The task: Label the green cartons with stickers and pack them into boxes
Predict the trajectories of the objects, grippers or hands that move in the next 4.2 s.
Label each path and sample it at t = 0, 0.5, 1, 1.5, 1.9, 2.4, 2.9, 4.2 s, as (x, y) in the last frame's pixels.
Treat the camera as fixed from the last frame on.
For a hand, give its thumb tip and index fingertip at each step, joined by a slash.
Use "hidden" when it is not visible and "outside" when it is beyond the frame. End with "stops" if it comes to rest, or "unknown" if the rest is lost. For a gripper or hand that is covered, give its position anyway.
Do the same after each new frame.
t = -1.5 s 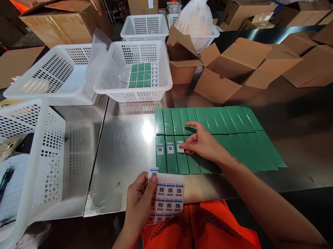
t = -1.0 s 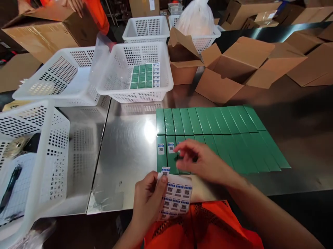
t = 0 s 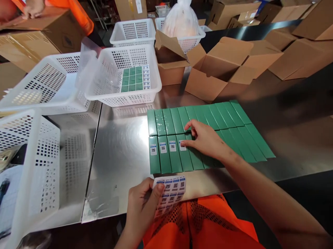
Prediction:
white sticker backing sheet: (169, 195) (170, 189) (175, 200) (177, 200) (187, 200) (185, 201) (199, 200) (229, 205)
QR code sticker: hidden (184, 177) (198, 140) (191, 145) stops
QR code sticker: hidden (174, 177) (173, 178) (176, 178) (187, 179) (202, 142) stops
QR code sticker: hidden (165, 176) (165, 180) (167, 180) (173, 177) (176, 182) (188, 177) (212, 143)
QR code sticker: hidden (156, 175) (157, 180) (160, 180) (166, 177) (169, 182) (180, 176) (210, 179)
left hand: (162, 180)/(157, 198) (163, 178)/(159, 179) (163, 179)/(157, 196) (165, 180)/(161, 194) (171, 178)/(165, 192) (175, 183)/(168, 196) (184, 179)/(174, 196) (213, 185)/(197, 202)
right hand: (180, 145)/(184, 134) (184, 175)/(180, 167) (199, 139)/(199, 136) (191, 144)/(193, 130) (197, 178)/(196, 180) (202, 140)/(204, 125) (198, 173)/(196, 168) (216, 168)/(215, 169)

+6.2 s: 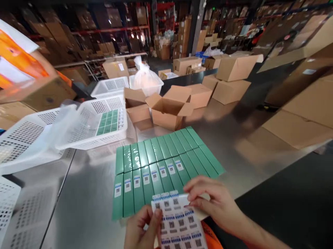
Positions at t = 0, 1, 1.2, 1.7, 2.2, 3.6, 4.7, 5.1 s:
white sticker backing sheet: (178, 223) (173, 224) (177, 217) (182, 226) (183, 221) (200, 222) (189, 222) (169, 202)
QR code sticker: (185, 201) (186, 162) stops
QR code sticker: (176, 202) (173, 201) (177, 198) (194, 159) stops
QR code sticker: (166, 204) (164, 205) (168, 202) (171, 204) (173, 201) (199, 155) stops
QR code sticker: (157, 205) (155, 205) (160, 202) (162, 204) (165, 201) (181, 198) (207, 153) (206, 153)
QR code sticker: hidden hidden hidden hidden hidden hidden (199, 200) (182, 189)
QR code sticker: hidden hidden hidden hidden hidden hidden (192, 201) (174, 194)
QR code sticker: hidden hidden hidden hidden hidden hidden (182, 203) (166, 198)
QR code sticker: hidden hidden hidden hidden hidden hidden (173, 204) (157, 200)
left hand: (156, 207)/(153, 227) (158, 209)/(154, 229) (162, 204)/(158, 225) (166, 208)/(160, 229) (168, 202)/(164, 225) (183, 201)/(177, 223) (174, 211)/(173, 231) (156, 205)/(154, 205)
right hand: (189, 195)/(190, 197) (182, 163)/(184, 155) (179, 193)/(179, 188) (193, 156)/(192, 144) (186, 165)/(187, 158) (184, 194)/(184, 191) (205, 153)/(207, 141) (182, 193)/(175, 182)

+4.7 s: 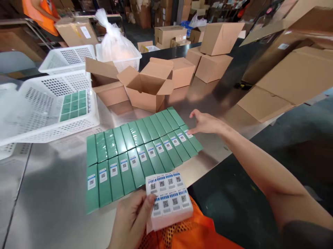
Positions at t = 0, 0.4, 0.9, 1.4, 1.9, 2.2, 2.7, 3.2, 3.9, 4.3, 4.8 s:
white sticker backing sheet: (168, 200) (148, 186) (97, 210) (45, 215) (48, 211) (53, 205) (59, 204) (55, 210) (64, 205) (57, 214) (62, 214)
QR code sticker: (178, 180) (163, 172) (114, 169) (90, 144) stops
QR code sticker: (171, 182) (155, 177) (105, 178) (66, 181) (67, 180) (69, 176) (73, 175) (94, 138) (101, 142) stops
QR code sticker: (162, 184) (147, 181) (94, 183) (56, 184) (58, 182) (62, 178) (65, 178) (64, 180) (69, 179) (76, 144) (111, 138)
QR code sticker: (153, 186) (138, 185) (87, 187) (54, 183) (60, 181) (62, 178) (65, 178) (66, 180) (68, 179) (68, 183) (73, 182)
QR code sticker: hidden hidden (114, 195) (64, 201) (64, 199) (69, 192) (73, 192) (71, 194) (74, 195) (74, 200) (78, 202)
QR code sticker: hidden hidden (103, 202) (54, 203) (55, 202) (61, 196) (65, 195) (63, 198) (66, 197) (66, 203) (70, 204)
QR code sticker: hidden hidden (90, 209) (43, 206) (46, 204) (52, 198) (56, 198) (54, 201) (57, 201) (56, 205) (61, 206)
QR code sticker: hidden hidden (76, 216) (55, 212) (36, 208) (42, 203) (46, 202) (45, 205) (48, 204) (45, 210) (50, 209)
left hand: (154, 193)/(153, 210) (135, 192)/(134, 191) (71, 197)/(72, 217) (33, 194)/(33, 210) (37, 193)/(39, 208) (40, 190)/(42, 206) (45, 188)/(45, 206) (45, 189)/(43, 207) (47, 189)/(47, 207) (46, 193)/(47, 209) (53, 191)/(55, 207)
right hand: (187, 134)/(190, 121) (160, 177)/(154, 167) (109, 166)/(115, 166) (82, 147)/(84, 130) (87, 147)/(91, 131) (55, 178)/(66, 172) (64, 174)/(71, 169) (85, 139)/(93, 131) (69, 169)/(78, 160) (67, 150)/(72, 148) (106, 139)/(109, 127)

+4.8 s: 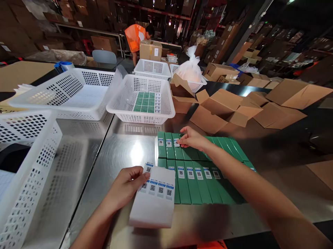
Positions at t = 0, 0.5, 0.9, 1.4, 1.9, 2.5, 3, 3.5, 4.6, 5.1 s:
white sticker backing sheet: (154, 196) (159, 192) (170, 204) (166, 213) (168, 210) (174, 187) (203, 191) (197, 204) (196, 203) (194, 206)
QR code sticker: (149, 168) (152, 167) (157, 172) (183, 134) (185, 143) stops
QR code sticker: (169, 192) (172, 191) (183, 190) hidden hidden (193, 171) (210, 167) (217, 135) (192, 143) (196, 144)
QR code sticker: (161, 190) (164, 188) (175, 190) hidden hidden (180, 171) (195, 166) (199, 176) (200, 177) (208, 170)
QR code sticker: (152, 187) (156, 186) (166, 190) hidden hidden (171, 172) (180, 173) (189, 174) (190, 174) (186, 173)
QR code sticker: (144, 185) (148, 185) (157, 189) hidden hidden (163, 173) (172, 172) (181, 171) (182, 171) (179, 171)
left hand: (153, 171)/(141, 184) (155, 173)/(144, 187) (162, 186)/(155, 197) (159, 200)/(143, 207) (158, 197)/(142, 205) (160, 188)/(159, 195) (196, 168)/(190, 171) (190, 174)/(188, 186) (191, 173)/(187, 186) (188, 171)/(180, 185)
right hand: (176, 142)/(180, 133) (160, 166)/(160, 162) (160, 168)/(159, 167) (183, 134)/(184, 132) (183, 142)/(188, 132) (187, 181)/(183, 166) (211, 169)/(210, 168) (214, 136)/(212, 136) (189, 143)/(194, 134) (211, 162)/(211, 163)

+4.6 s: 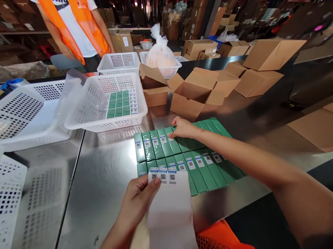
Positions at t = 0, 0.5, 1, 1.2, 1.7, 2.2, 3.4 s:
white sticker backing sheet: (170, 207) (170, 209) (171, 211) (171, 212) (171, 210) (181, 214) (194, 146)
QR code sticker: (172, 177) (173, 171) (180, 134) (179, 135) (179, 136) (179, 136) hidden
QR code sticker: (163, 176) (161, 174) (162, 174) (163, 175) (165, 172) (188, 132) hidden
QR code sticker: (154, 176) (153, 175) (154, 174) (154, 175) (157, 174) (167, 179) (196, 118)
left hand: (162, 176)/(163, 189) (160, 174)/(159, 188) (163, 175)/(160, 190) (163, 176)/(160, 190) (163, 177)/(157, 196) (169, 185)/(156, 203) (167, 186)/(165, 203)
right hand: (169, 137)/(172, 126) (177, 160)/(179, 161) (176, 136)/(182, 124) (176, 136)/(181, 123) (165, 169)/(168, 166) (183, 132)/(190, 121) (196, 119)/(200, 118)

